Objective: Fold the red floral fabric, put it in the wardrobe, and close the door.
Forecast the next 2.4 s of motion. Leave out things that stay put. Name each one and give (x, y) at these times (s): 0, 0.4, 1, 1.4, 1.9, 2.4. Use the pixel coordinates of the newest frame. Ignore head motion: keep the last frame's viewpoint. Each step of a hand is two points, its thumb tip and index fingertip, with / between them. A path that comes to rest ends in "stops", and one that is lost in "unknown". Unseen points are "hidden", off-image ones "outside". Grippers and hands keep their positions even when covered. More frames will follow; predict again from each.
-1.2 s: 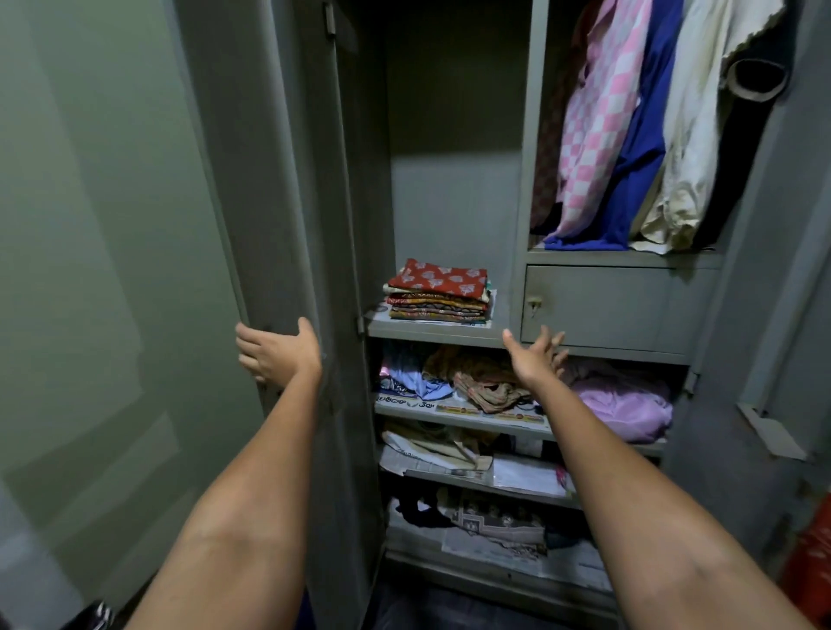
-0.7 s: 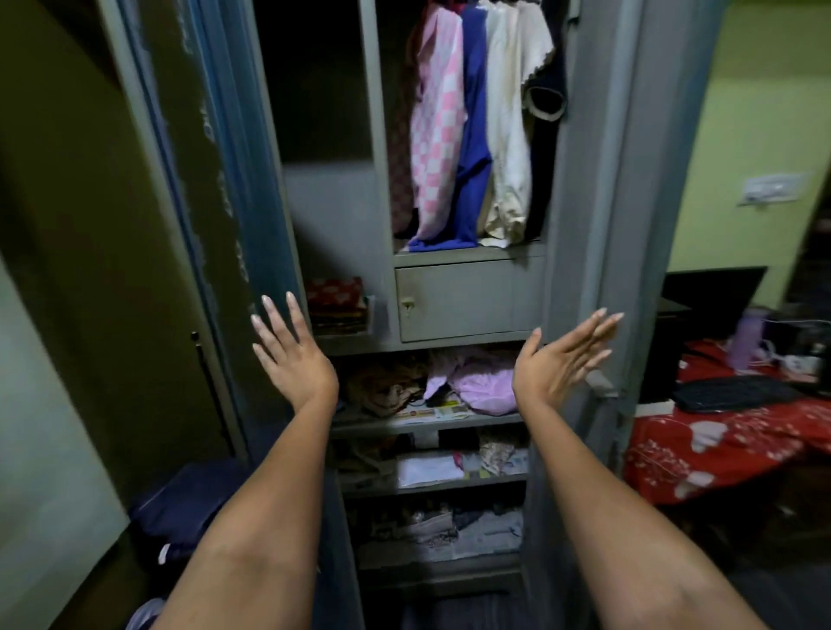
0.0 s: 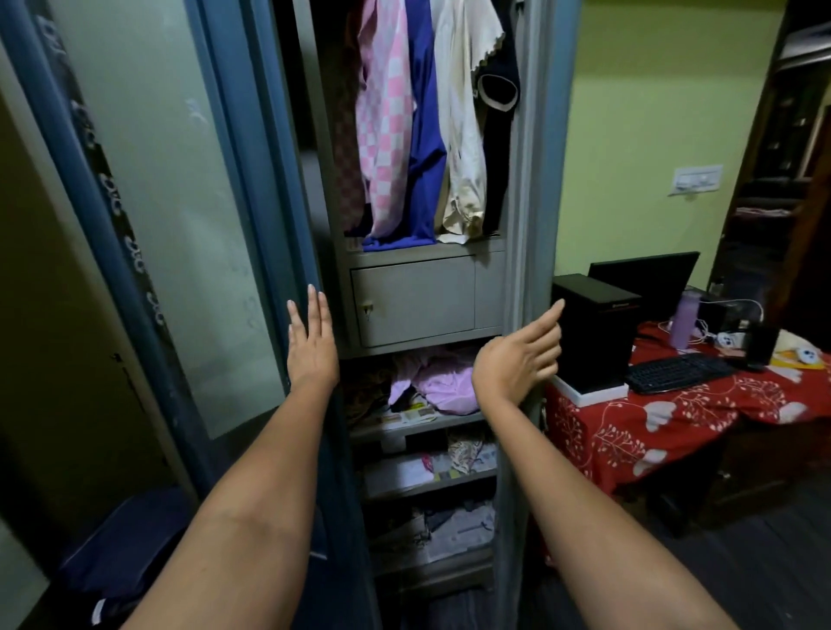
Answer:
blue wardrobe door with mirror: (214, 286) (217, 284) (241, 293) (257, 293) (261, 299) (261, 302)
plain blue metal wardrobe door: (536, 279) (445, 270) (430, 272) (434, 276) stops
metal spoked door handle: hidden (451, 389) (398, 362) (390, 357) stops
left hand: (322, 357)/(309, 294) (354, 331)/(332, 289) (361, 314)/(340, 279) (357, 309)/(340, 274) (360, 322)/(340, 272) (359, 320)/(338, 271)
right hand: (509, 341)/(563, 309) (394, 341)/(425, 313) (388, 365)/(407, 350) (374, 366)/(392, 349) (378, 382)/(383, 359) (389, 364)/(376, 349)

